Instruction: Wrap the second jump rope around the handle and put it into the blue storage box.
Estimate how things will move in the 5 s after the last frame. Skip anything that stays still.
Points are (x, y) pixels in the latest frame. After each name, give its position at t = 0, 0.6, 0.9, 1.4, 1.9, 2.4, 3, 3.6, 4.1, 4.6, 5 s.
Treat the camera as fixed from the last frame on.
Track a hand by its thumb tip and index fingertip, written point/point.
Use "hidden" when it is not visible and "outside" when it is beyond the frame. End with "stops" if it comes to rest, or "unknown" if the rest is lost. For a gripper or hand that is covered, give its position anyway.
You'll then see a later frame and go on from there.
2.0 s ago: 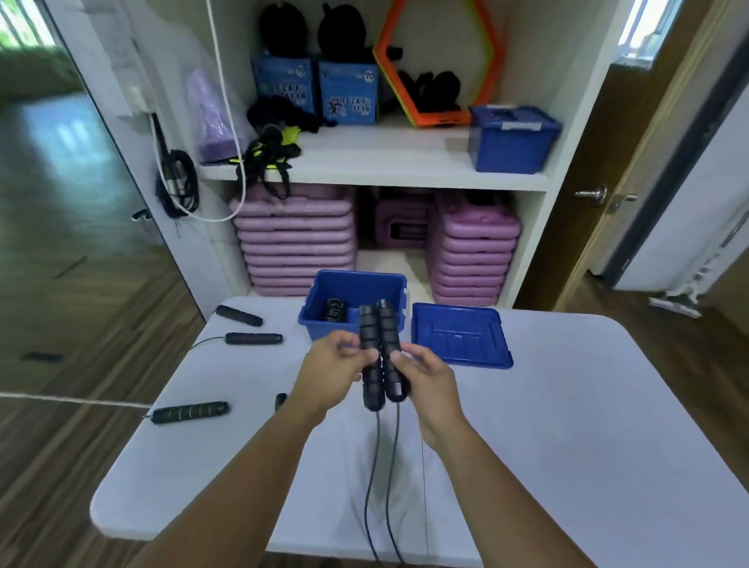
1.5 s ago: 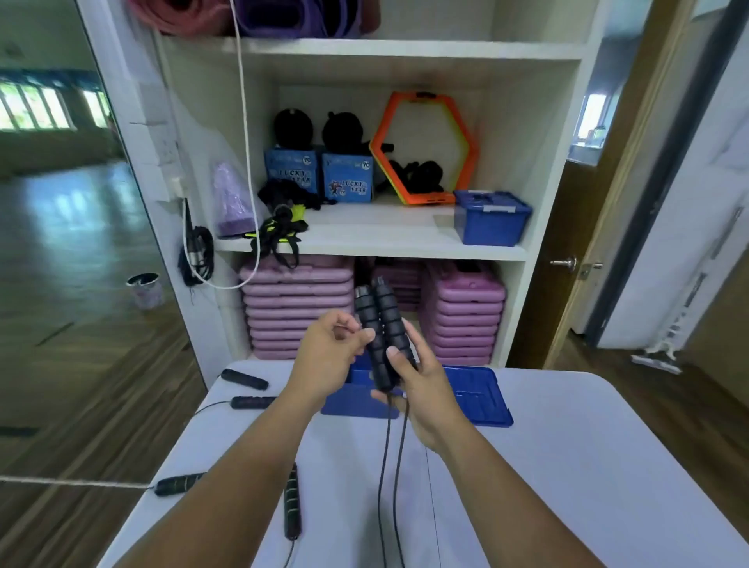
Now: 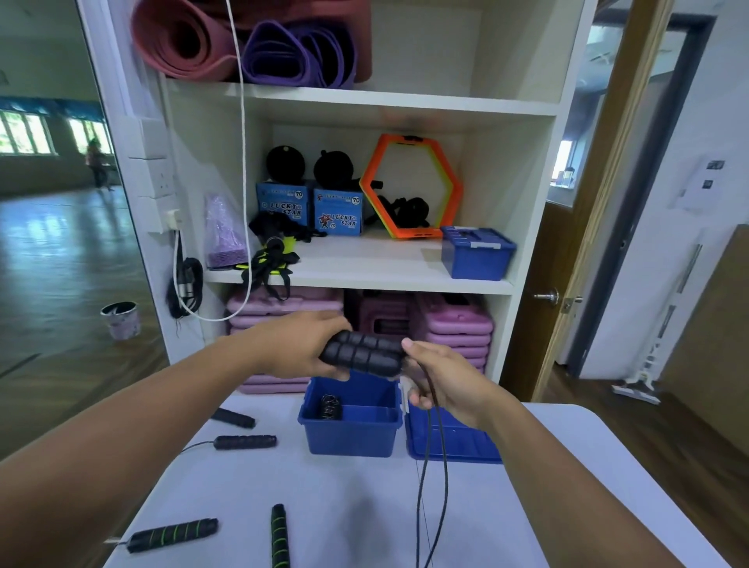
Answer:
black-handled jump rope: (360, 353) (319, 299) (317, 292) (326, 334) (338, 371) (360, 385) (389, 341) (364, 331) (407, 340) (354, 279) (378, 338)
left hand: (348, 377)/(343, 346) (328, 287)/(349, 294) (329, 264)/(337, 291) (341, 336)/(324, 352) (343, 376)/(333, 377) (359, 437)/(350, 390) (383, 382)/(384, 344) (349, 360)/(351, 316) (391, 385)/(392, 336) (359, 312)/(350, 269) (364, 368)/(379, 318)
right hand: (400, 341)/(385, 359) (385, 349)/(373, 371) (383, 373)/(378, 394) (391, 378)/(390, 382) (389, 354)/(386, 353) (386, 355)/(389, 350) (400, 345)/(400, 367) (392, 348)/(390, 354) (415, 325)/(409, 324) (380, 372)/(373, 380) (402, 318)/(399, 322)

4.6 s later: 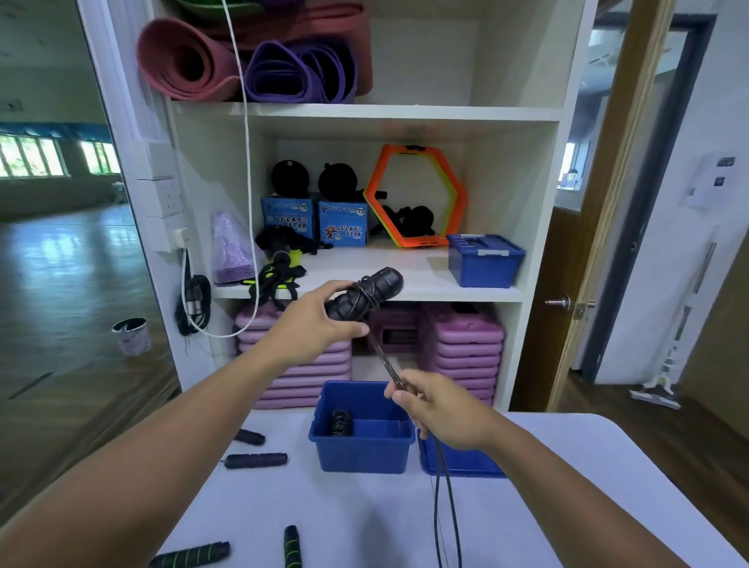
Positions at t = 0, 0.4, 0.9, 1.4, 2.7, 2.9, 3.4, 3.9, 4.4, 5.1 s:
black-handled jump rope: (363, 295) (390, 356) (401, 329) (366, 319) (392, 348) (375, 334) (435, 400) (402, 328) (398, 378) (443, 381)
left hand: (369, 329)/(358, 285) (375, 387)/(389, 334) (390, 373)/(402, 309) (350, 348)/(362, 293) (381, 378)/(371, 342) (364, 367)/(354, 321) (411, 442)/(401, 374) (399, 369)/(369, 322) (385, 407)/(368, 362) (431, 430)/(397, 359)
right hand: (392, 391)/(386, 399) (413, 335)/(411, 340) (418, 344)/(413, 356) (396, 374)/(404, 392) (395, 395)/(389, 400) (394, 402)/(396, 413) (425, 356)/(428, 358) (412, 385)/(400, 400) (413, 368)/(410, 364) (424, 351)/(415, 346)

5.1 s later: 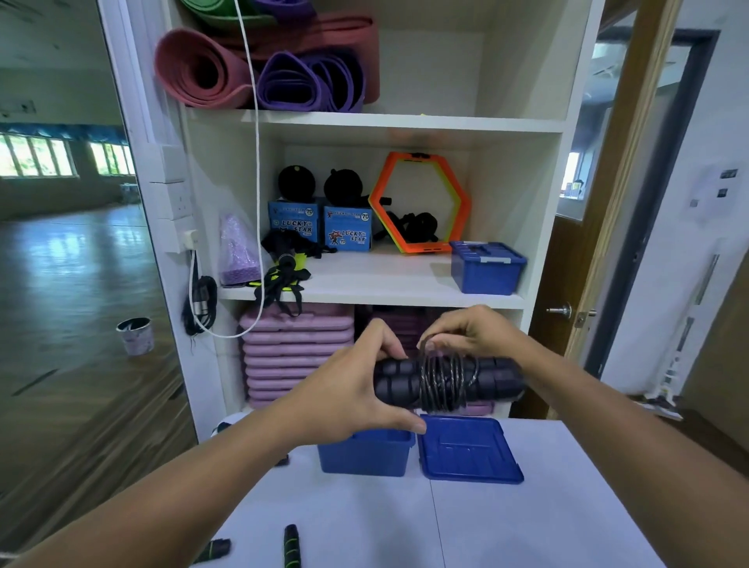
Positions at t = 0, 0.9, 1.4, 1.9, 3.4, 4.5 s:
black-handled jump rope: (444, 382) (400, 343) (413, 379) (426, 389) (395, 378) (372, 366)
left hand: (431, 427)/(400, 359) (402, 379)/(389, 340) (417, 412)/(405, 366) (426, 409)/(395, 347) (416, 406)/(394, 315) (368, 396)/(391, 310)
right hand: (425, 353)/(417, 348) (407, 383)/(412, 394) (422, 362)/(408, 365) (411, 354)/(407, 388) (411, 346)/(411, 374) (404, 330)/(404, 324)

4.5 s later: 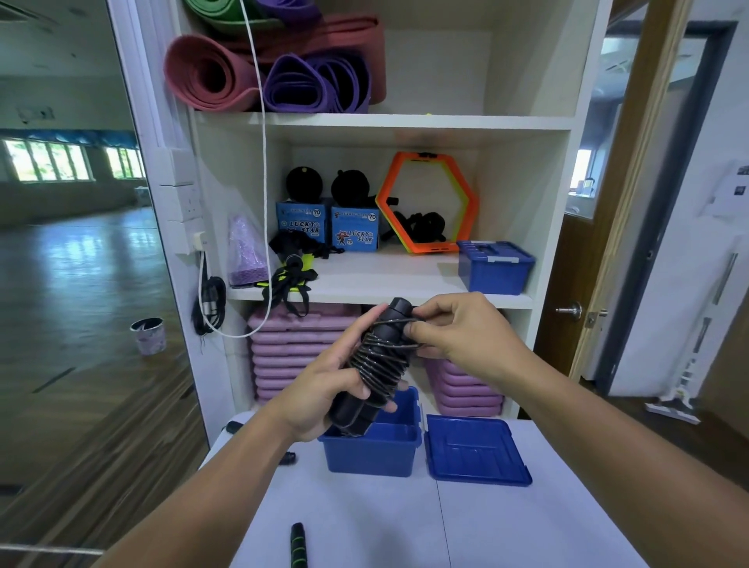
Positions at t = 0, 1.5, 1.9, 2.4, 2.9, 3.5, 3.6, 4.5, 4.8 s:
black-handled jump rope: (374, 365) (358, 375) (359, 359) (359, 352) (343, 343) (355, 368) (355, 365) (348, 346) (339, 356)
left hand: (370, 395)/(394, 310) (376, 377)/(379, 324) (374, 368)/(377, 316) (371, 373)/(366, 306) (354, 369)/(351, 316) (353, 322)/(358, 309) (353, 311)/(357, 305) (341, 293)/(341, 281) (328, 303)/(330, 317)
right hand: (406, 329)/(406, 324) (391, 327)/(381, 326) (393, 319)/(385, 333) (386, 326)/(387, 331) (368, 320)/(378, 334) (370, 318)/(381, 332) (368, 313)/(380, 326) (379, 303)/(367, 326) (352, 340)/(350, 335)

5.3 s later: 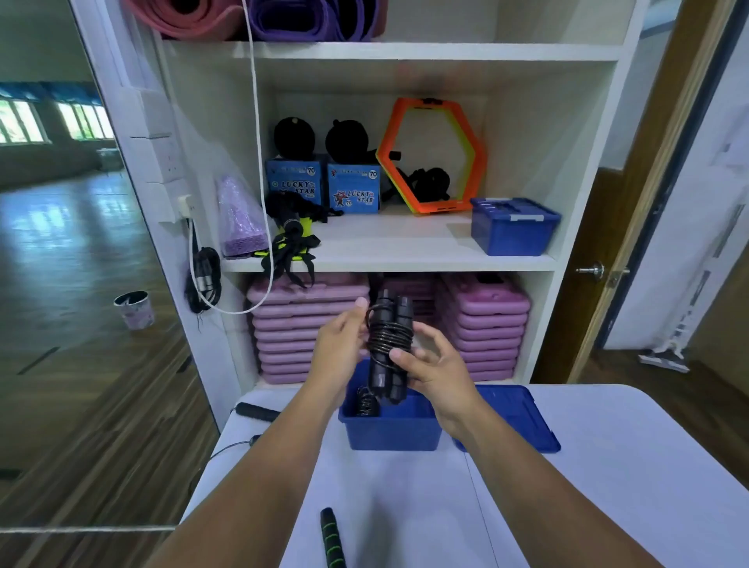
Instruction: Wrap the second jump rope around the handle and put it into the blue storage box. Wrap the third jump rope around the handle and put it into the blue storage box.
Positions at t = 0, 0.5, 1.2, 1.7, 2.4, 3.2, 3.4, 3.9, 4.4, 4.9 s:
black-handled jump rope: (390, 345) (422, 353) (399, 390) (391, 415) (391, 405) stops
green-striped jump rope: (331, 540) (331, 540) (331, 540) (331, 540) (331, 540) (282, 550) (278, 552) (277, 508) (330, 405) (399, 329)
left hand: (364, 301)/(383, 314) (420, 347)/(418, 327) (370, 383)/(363, 375) (347, 401)/(346, 371) (336, 403)/(328, 380) (220, 554)/(233, 532) (219, 556)/(227, 540) (253, 492)/(242, 512) (309, 384)/(309, 395) (382, 309)/(372, 314)
right hand: (390, 353)/(404, 323) (428, 348)/(431, 333) (397, 375)/(408, 374) (392, 409)/(401, 402) (394, 386)/(400, 386) outside outside (313, 515)/(314, 516) (347, 412)/(337, 415) (411, 336)/(397, 327)

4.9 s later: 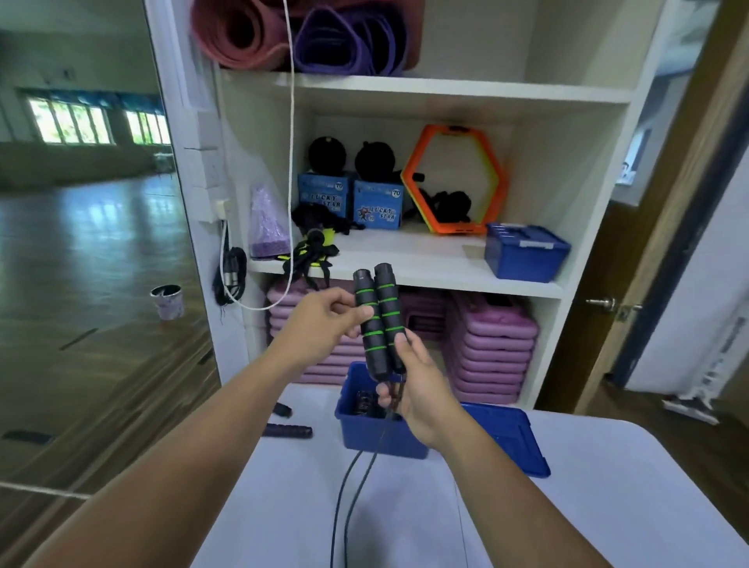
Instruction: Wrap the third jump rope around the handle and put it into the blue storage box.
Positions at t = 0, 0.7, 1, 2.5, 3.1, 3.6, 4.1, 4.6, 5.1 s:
green-striped jump rope: (379, 323) (378, 335) (375, 349) (245, 257) (281, 251) (337, 333) (391, 378) (372, 265) (382, 302)
left hand: (371, 308)/(363, 312) (371, 349)/(378, 312) (371, 359)/(374, 332) (302, 246)/(317, 259) (320, 239)/(320, 257) (332, 348)/(338, 323) (382, 408)/(401, 359) (378, 305)/(360, 268) (381, 336)/(381, 285)
right hand: (394, 333)/(383, 325) (401, 329)/(386, 333) (405, 335)/(389, 336) (373, 334)/(356, 350) (378, 354)/(379, 372) (429, 343)/(431, 350) (426, 302)/(424, 307) (406, 348)/(392, 354) (407, 316)/(413, 328)

